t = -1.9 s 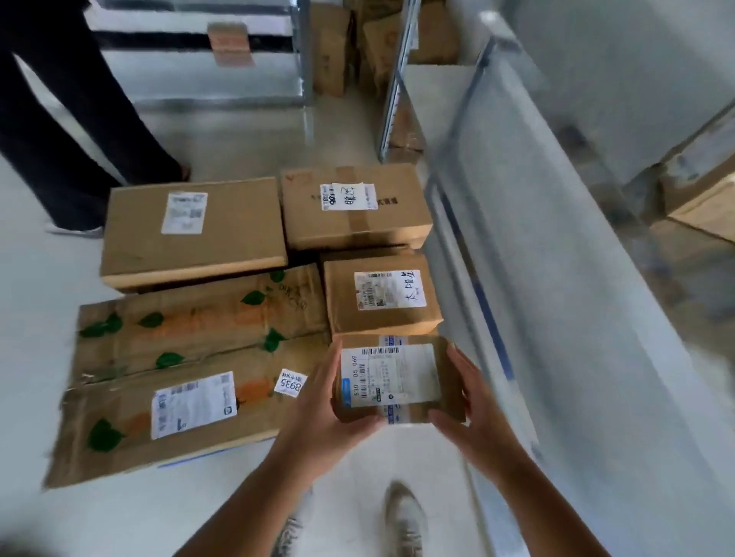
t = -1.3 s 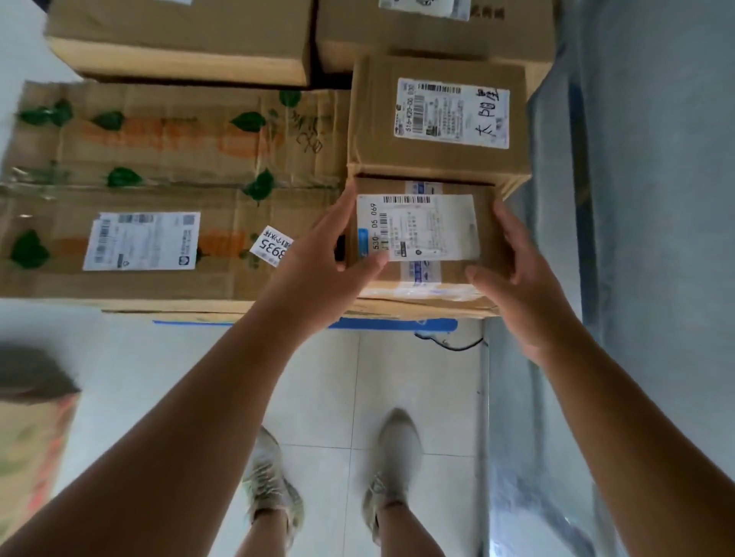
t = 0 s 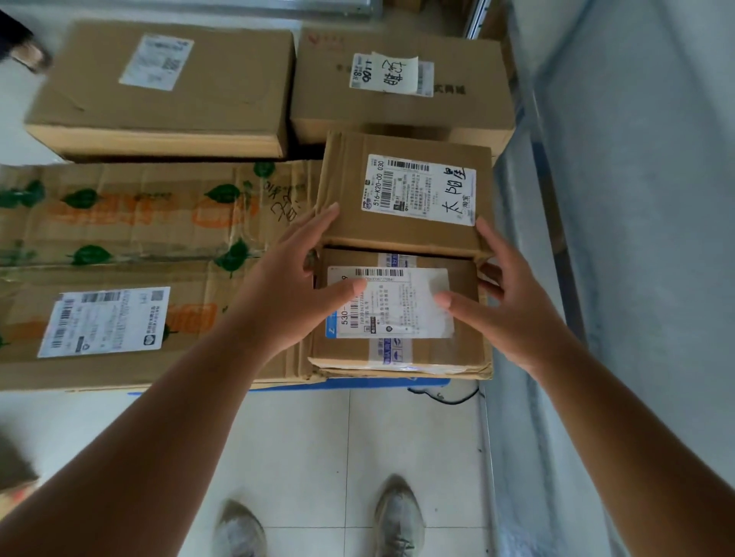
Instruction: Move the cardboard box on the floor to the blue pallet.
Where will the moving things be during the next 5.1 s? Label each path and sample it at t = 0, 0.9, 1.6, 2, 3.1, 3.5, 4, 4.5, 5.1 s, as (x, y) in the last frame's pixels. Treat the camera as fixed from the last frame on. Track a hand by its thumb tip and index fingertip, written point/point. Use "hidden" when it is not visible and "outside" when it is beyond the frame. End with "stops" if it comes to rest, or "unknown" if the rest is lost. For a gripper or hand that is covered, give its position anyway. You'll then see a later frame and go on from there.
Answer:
left hand: (364, 283)/(334, 201) (380, 284)/(350, 204) unknown

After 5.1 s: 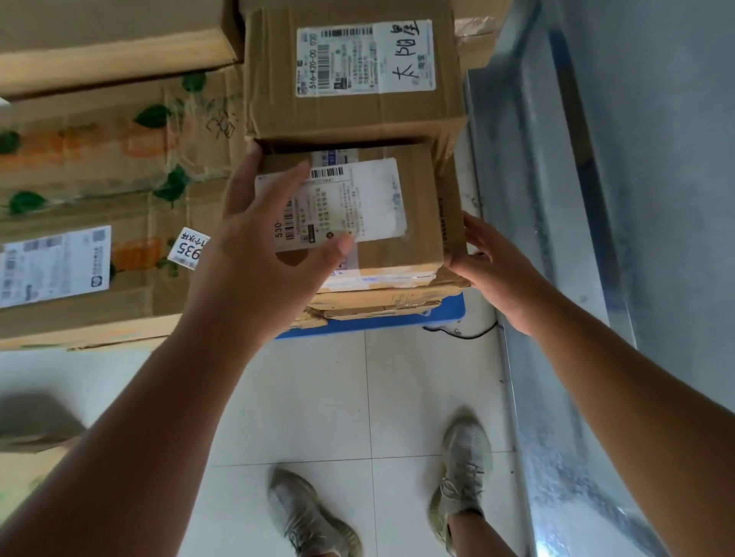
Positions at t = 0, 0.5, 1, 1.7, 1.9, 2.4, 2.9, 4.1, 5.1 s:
left hand: (344, 239)/(305, 160) (325, 194)/(258, 93) (335, 210)/(256, 116) (127, 271)/(99, 211) (63, 320)/(31, 261) (97, 345)/(63, 287) (35, 347)/outside outside (277, 317)/(225, 227)
right hand: (440, 261)/(435, 214) (406, 177)/(440, 78) (401, 192)/(420, 85) (316, 245)/(320, 133) (196, 310)/(186, 206) (211, 304)/(165, 267) (208, 335)/(184, 279) (179, 308)/(193, 269) (452, 347)/(490, 312)

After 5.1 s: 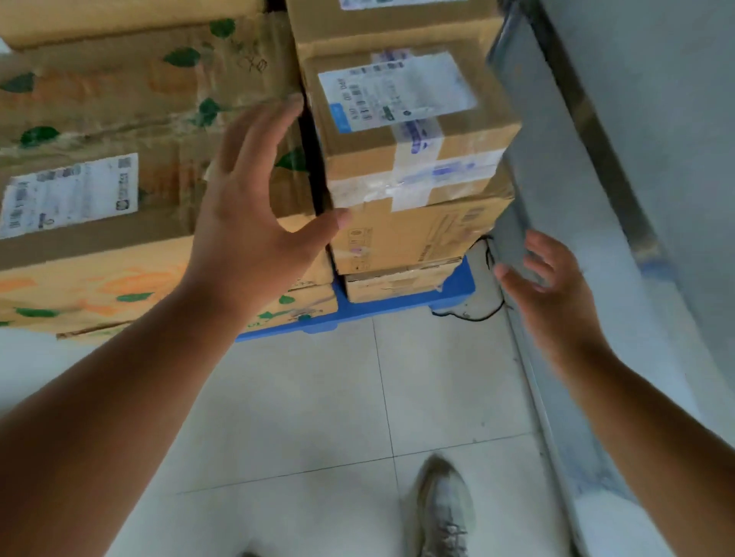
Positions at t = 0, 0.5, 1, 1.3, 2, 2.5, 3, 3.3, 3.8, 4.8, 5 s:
left hand: (340, 207)/(289, 107) (374, 197)/(348, 107) (472, 273)/(482, 208) (457, 314)/(467, 256) (428, 324)/(443, 273) (478, 301)/(484, 256) (475, 139)/(470, 30) (425, 139)/(404, 107) (383, 99)/(343, 2) unknown
right hand: (498, 267)/(528, 233) (479, 233)/(501, 186) (474, 257)/(494, 219) (454, 303)/(466, 264) (422, 299)/(451, 264) (452, 285)/(484, 238) (503, 167)/(566, 69) (449, 173)/(461, 99) (434, 78)/outside unknown

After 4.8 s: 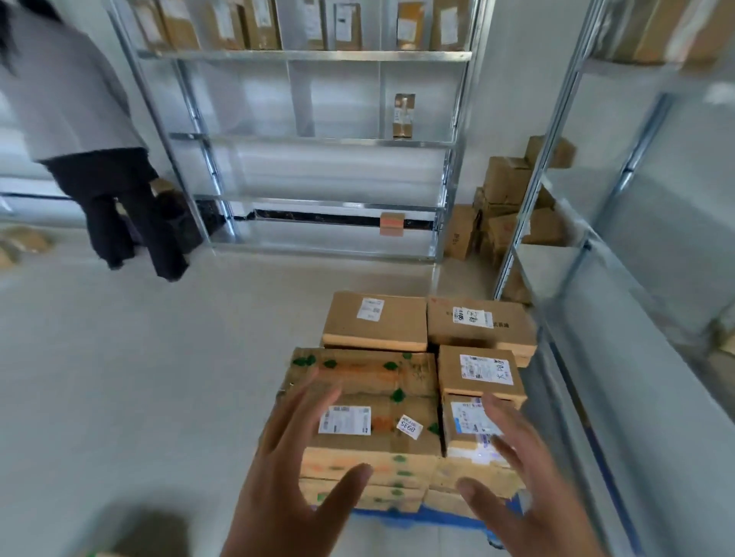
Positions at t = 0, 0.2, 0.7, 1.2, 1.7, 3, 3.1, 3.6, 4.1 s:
left hand: (369, 477)/(348, 390) outside/(197, 450) unknown
right hand: (448, 491)/(484, 403) outside/(412, 442) outside unknown

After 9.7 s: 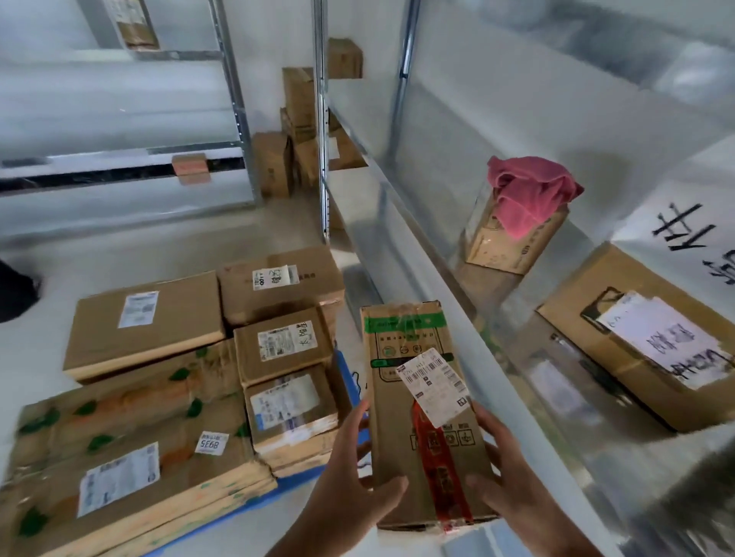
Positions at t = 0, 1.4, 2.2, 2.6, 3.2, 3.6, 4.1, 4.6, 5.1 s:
cardboard box with green stripe and red tape: (425, 411) (362, 362) (355, 365) stops
left hand: (409, 480)/(369, 396) (373, 407)/(353, 375) (364, 398)/(348, 364) (367, 404)/(345, 366) (371, 405)/(349, 364) (377, 404)/(351, 367) (375, 402)/(351, 364) (369, 411)/(354, 372) (363, 416)/(351, 377)
right hand: (457, 488)/(466, 410) (387, 390)/(383, 360) (370, 385)/(373, 360) (364, 384)/(368, 359) (365, 381)/(368, 351) (362, 389)/(358, 355) (361, 391)/(358, 358) (366, 409)/(367, 368) (364, 413)/(368, 373)

